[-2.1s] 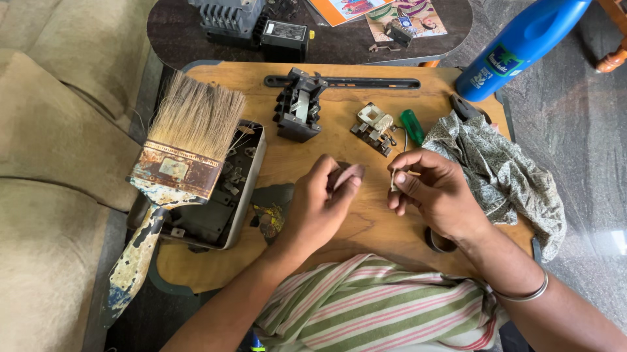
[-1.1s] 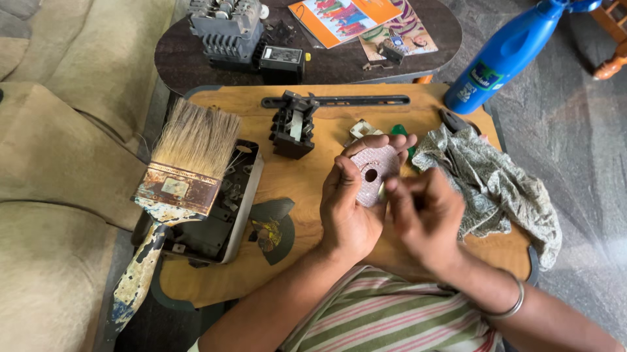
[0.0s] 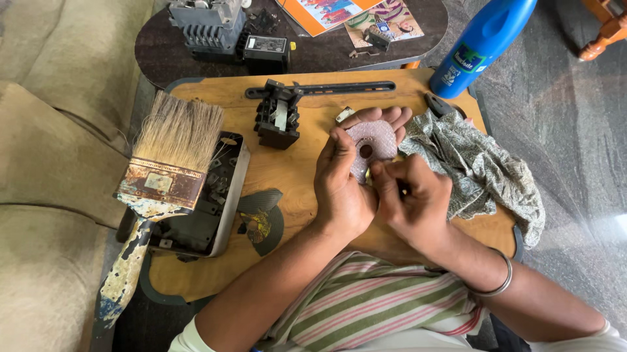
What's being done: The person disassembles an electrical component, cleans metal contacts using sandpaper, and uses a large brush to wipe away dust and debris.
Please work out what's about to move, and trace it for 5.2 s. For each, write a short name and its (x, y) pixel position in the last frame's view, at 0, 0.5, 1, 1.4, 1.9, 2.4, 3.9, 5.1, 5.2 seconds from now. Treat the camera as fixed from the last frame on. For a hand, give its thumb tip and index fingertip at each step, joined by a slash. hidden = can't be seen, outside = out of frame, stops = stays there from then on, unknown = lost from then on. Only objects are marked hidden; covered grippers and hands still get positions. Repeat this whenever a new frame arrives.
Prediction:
round sandpaper disc: (368, 150) (372, 147) (378, 142) (377, 142) (374, 144) (371, 136) (370, 144) (372, 150) (368, 139)
small metal contact plate: (378, 162) (379, 165) (400, 138) (380, 161) (384, 152) (384, 145) (392, 135) (406, 136) (420, 126)
left hand: (331, 132)/(376, 117) (337, 129)/(383, 112) (344, 125)/(387, 110) (343, 124)/(385, 109) (341, 124)/(382, 105) (337, 115)/(383, 101) (342, 124)/(380, 111) (341, 124)/(379, 109) (337, 114)/(372, 96)
right hand: (392, 156)/(399, 169) (387, 157)/(401, 170) (405, 138)/(415, 156) (388, 157)/(399, 165) (387, 152)/(401, 165) (390, 148)/(403, 162) (396, 133)/(407, 149) (411, 123)/(425, 138) (421, 128)/(440, 130)

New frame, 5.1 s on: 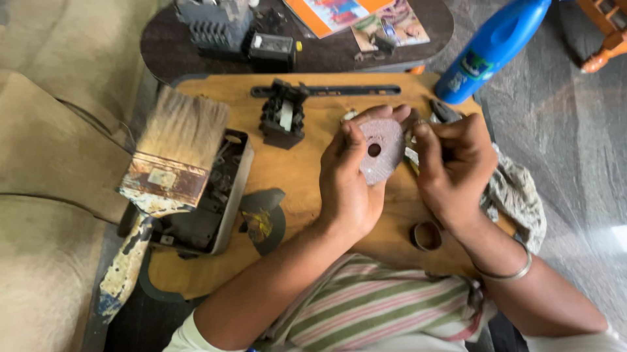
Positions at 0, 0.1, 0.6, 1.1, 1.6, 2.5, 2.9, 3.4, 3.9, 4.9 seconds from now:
round sandpaper disc: (376, 150) (373, 138) (381, 151) (377, 152) (363, 146) (347, 163) (346, 160) (348, 162) (345, 166) (341, 159)
small metal contact plate: (409, 137) (424, 127) (436, 148) (424, 149) (409, 147) (374, 161) (369, 172) hidden hidden hidden
left hand: (347, 122)/(385, 109) (343, 112)/(378, 96) (412, 156)/(415, 142) (409, 153)/(408, 154) (361, 114)/(377, 117) (340, 155)/(336, 132) (336, 154)/(334, 129) (343, 157)/(342, 128) (341, 159)/(339, 138) (336, 164)/(326, 131)
right hand: (416, 125)/(429, 140) (425, 129)/(444, 132) (430, 134)/(450, 155) (438, 150)/(445, 136) (428, 140)/(422, 142) (385, 185)/(381, 180) (395, 185)/(380, 181) (396, 189)/(380, 177) (398, 195)/(379, 188) (388, 213)/(376, 198)

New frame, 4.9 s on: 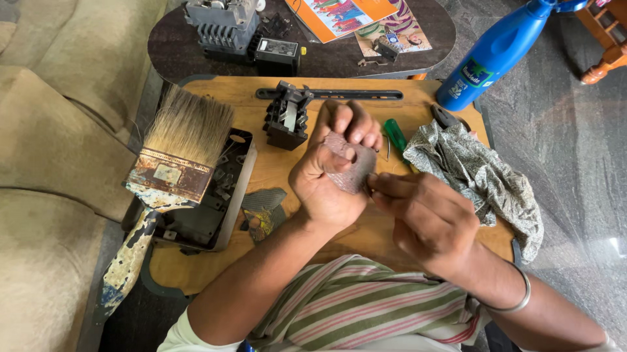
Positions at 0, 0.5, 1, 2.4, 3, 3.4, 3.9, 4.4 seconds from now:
round sandpaper disc: (351, 161) (355, 161) (359, 166) hidden hidden hidden hidden (390, 180)
small metal contact plate: hidden hidden hidden (416, 162) (417, 159) (371, 192) (366, 192) (361, 191)
left hand: (346, 166)/(337, 133) (352, 162)/(344, 133) (356, 165)/(351, 137) (374, 165)/(366, 147) (379, 138)/(371, 152) (353, 152)/(340, 173) (359, 161)/(365, 162) (344, 198)/(339, 162)
right hand: (395, 217)/(383, 202) (399, 212)/(380, 195) (402, 213)/(380, 200) (434, 160)/(428, 163) (437, 156)/(427, 155) (381, 202)/(379, 205) (381, 218)/(376, 182) (408, 191)/(404, 176)

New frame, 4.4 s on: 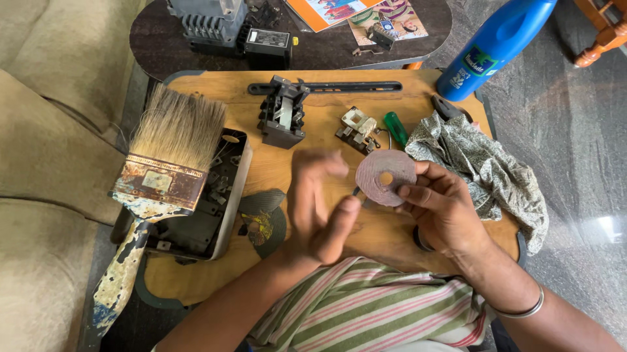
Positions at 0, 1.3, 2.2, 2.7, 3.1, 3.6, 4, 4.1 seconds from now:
round sandpaper disc: (386, 178) (375, 187) (385, 190) (383, 192) (380, 193) (379, 195) (381, 196) (384, 196)
left hand: (341, 205)/(334, 165) (389, 259)/(357, 200) (382, 259)/(360, 195) (387, 262)/(357, 198) stops
right hand: (405, 189)/(400, 173) (387, 206)/(368, 182) (405, 207)/(390, 195) (392, 204)/(391, 196) (392, 213)/(379, 196) (392, 210)/(378, 196) (395, 212)/(375, 196) (396, 214)/(377, 198)

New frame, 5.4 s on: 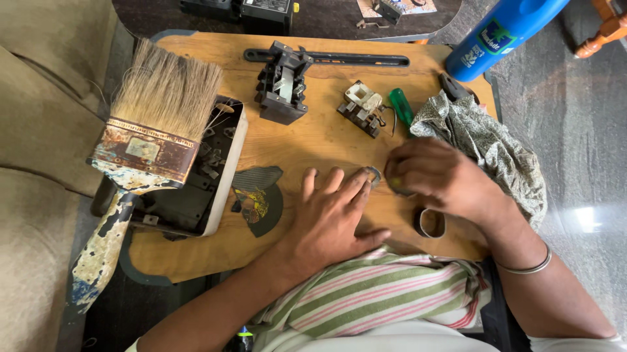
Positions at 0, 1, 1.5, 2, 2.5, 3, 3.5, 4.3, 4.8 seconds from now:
round sandpaper disc: (399, 177) (455, 154) (447, 161) (425, 158) (404, 137) (414, 122) (403, 136) (413, 137) (416, 141)
small metal contact plate: (371, 176) (383, 155) (386, 141) (393, 141) (394, 136) (400, 138) (395, 123) (405, 126) (406, 128)
left hand: (387, 235)/(365, 181) (385, 160)/(386, 158) (380, 141)/(388, 136) (384, 144)/(387, 135) (390, 143)/(393, 131) (390, 143)/(397, 131) (391, 132)/(393, 116) (401, 133)/(408, 116) (399, 136)/(407, 118)
right hand: (411, 203)/(405, 189) (443, 181)/(455, 150) (448, 158)/(451, 135) (429, 129)/(421, 128) (421, 93)/(424, 107) (441, 66)/(440, 94) (426, 79)/(430, 98) (435, 77)/(441, 102) (433, 78)/(435, 98)

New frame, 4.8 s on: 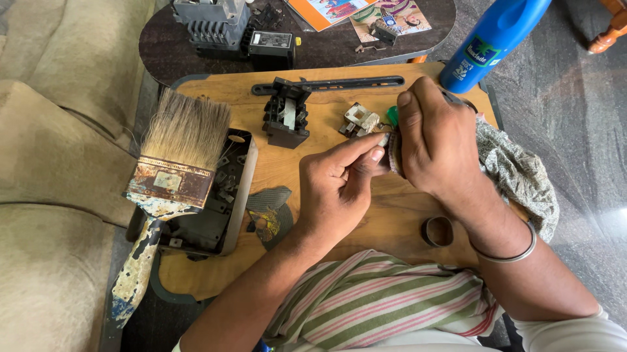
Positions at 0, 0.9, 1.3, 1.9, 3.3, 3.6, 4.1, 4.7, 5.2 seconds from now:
round sandpaper disc: (395, 154) (416, 148) (424, 131) (392, 131) (384, 140) (380, 152) (377, 155) (381, 161) (381, 165)
small metal contact plate: (384, 143) (371, 133) (368, 131) (357, 135) (348, 147) (346, 147) (346, 146) (349, 144) (353, 146)
left hand: (378, 150)/(385, 133) (366, 137)/(376, 121) (364, 137)/(362, 120) (355, 129)/(359, 128) (346, 129)/(345, 135) (345, 128)/(342, 135) (343, 125)/(341, 133) (344, 123)/(340, 132) (348, 125)/(344, 134)
right hand: (402, 97)/(408, 114) (426, 139)/(432, 103) (431, 135)/(426, 119) (380, 134)/(390, 90) (367, 123)/(376, 109) (367, 132)/(377, 115) (366, 138)/(378, 121) (366, 152)/(380, 136) (362, 158)/(375, 143)

